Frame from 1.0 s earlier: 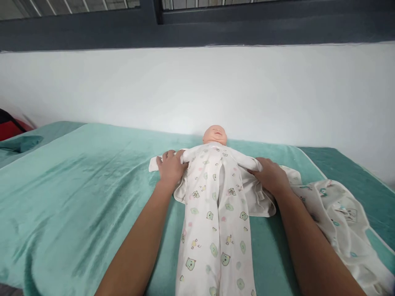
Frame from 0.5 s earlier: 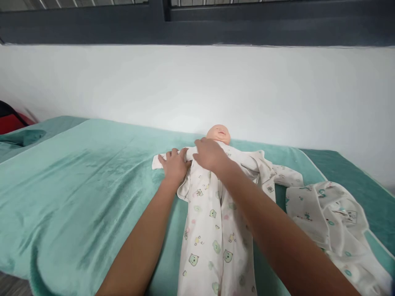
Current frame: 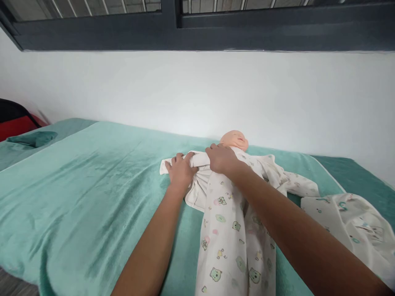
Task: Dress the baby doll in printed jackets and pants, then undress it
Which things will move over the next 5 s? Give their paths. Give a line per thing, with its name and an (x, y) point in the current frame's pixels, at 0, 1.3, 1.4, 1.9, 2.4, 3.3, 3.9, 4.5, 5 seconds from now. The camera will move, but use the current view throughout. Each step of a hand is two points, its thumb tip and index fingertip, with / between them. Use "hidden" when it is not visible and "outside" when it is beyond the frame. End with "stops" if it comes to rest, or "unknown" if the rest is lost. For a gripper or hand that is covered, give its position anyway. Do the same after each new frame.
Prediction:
baby doll with white cloth body: (233, 169) (240, 172) (240, 171) (233, 170) (235, 169) (219, 166) (215, 163) (226, 168) (226, 168)
white baby jacket with pale print: (265, 173) (269, 174) (269, 174) (275, 205) (275, 203) (270, 199) (268, 196) (272, 206) (272, 206)
left hand: (195, 166)/(193, 153) (194, 162)/(193, 157) (191, 160)/(190, 157) (185, 159)/(184, 156) (200, 163)/(207, 149) (248, 168)/(248, 164) (241, 161)/(242, 156) (253, 165)/(253, 163) (220, 163)/(218, 155)
right hand: (212, 160)/(208, 156) (202, 160)/(198, 159) (201, 160)/(197, 155) (270, 172)/(258, 162) (278, 173)/(266, 165) (280, 174)/(267, 169) (289, 174)/(285, 163) (263, 166)/(259, 158) (246, 170)/(239, 160)

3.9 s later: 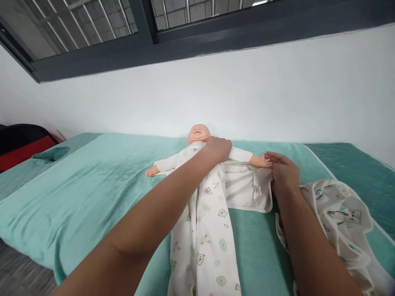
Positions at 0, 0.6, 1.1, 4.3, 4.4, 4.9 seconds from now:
baby doll with white cloth body: (200, 160) (207, 163) stops
baby pants with green bear print: (202, 230) (202, 230) (202, 230) (205, 220) stops
white baby jacket with pale print: (247, 186) (239, 193) stops
left hand: (221, 155)/(224, 151) (225, 157)/(228, 156) (198, 159)/(197, 152) (186, 156)/(188, 164) (186, 155)/(185, 166) (187, 154)/(180, 169)
right hand: (269, 164)/(266, 153) (240, 158)/(238, 151) (220, 163)/(217, 154) (233, 153)/(233, 132) (222, 159)/(222, 145) (214, 168)/(219, 163)

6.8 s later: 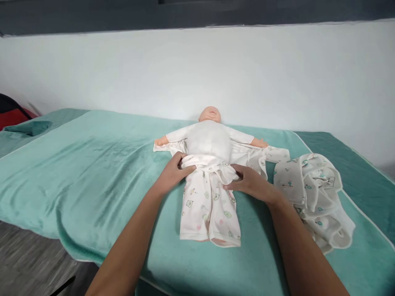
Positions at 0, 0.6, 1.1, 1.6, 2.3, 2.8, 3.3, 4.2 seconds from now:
baby pants with green bear print: (210, 200) (209, 198) (212, 206) (209, 208) (215, 234) outside (214, 236) (206, 223)
left hand: (194, 167)/(188, 162) (193, 166)/(180, 169) (196, 185)/(185, 186) (197, 203)/(183, 201) (204, 256)/(204, 225) unknown
right hand: (225, 185)/(225, 178) (229, 173)/(233, 176) (225, 187)/(230, 188) (221, 211)/(222, 203) (222, 257)/(226, 241) unknown

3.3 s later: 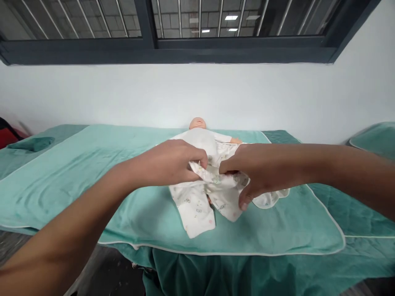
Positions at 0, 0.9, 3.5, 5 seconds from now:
baby doll with white cloth body: (199, 138) (199, 138) (144, 135) (146, 139)
baby pants with green bear print: (207, 189) (202, 176) (177, 181) (210, 161)
white baby jacket with pale print: (226, 150) (226, 150) (226, 150) (205, 170)
left hand: (197, 176)/(203, 171) (183, 125)/(175, 135) (137, 137)/(136, 141) (216, 170)/(201, 142)
right hand: (239, 203)/(233, 187) (214, 148)/(218, 156) unknown

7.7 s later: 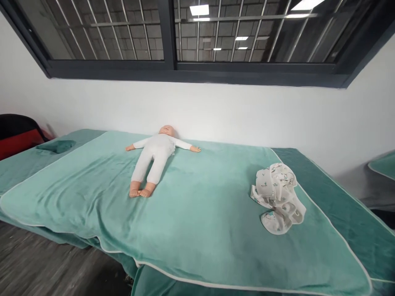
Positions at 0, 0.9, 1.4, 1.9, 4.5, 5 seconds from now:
baby jacket with teal print: (276, 189) (276, 189) (274, 187) (254, 179) hidden hidden
baby pants with teal print: (283, 214) (283, 214) (283, 214) (281, 195) (278, 194) (285, 195)

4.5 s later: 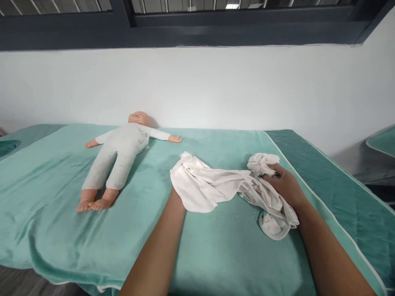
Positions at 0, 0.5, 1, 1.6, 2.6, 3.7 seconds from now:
baby jacket with teal print: hidden hidden (204, 191) (199, 194) (198, 178) (201, 196)
baby pants with teal print: (273, 193) (282, 193) (284, 198) (289, 209) stops
right hand: (264, 174)/(265, 170) (281, 173)/(282, 169) unknown

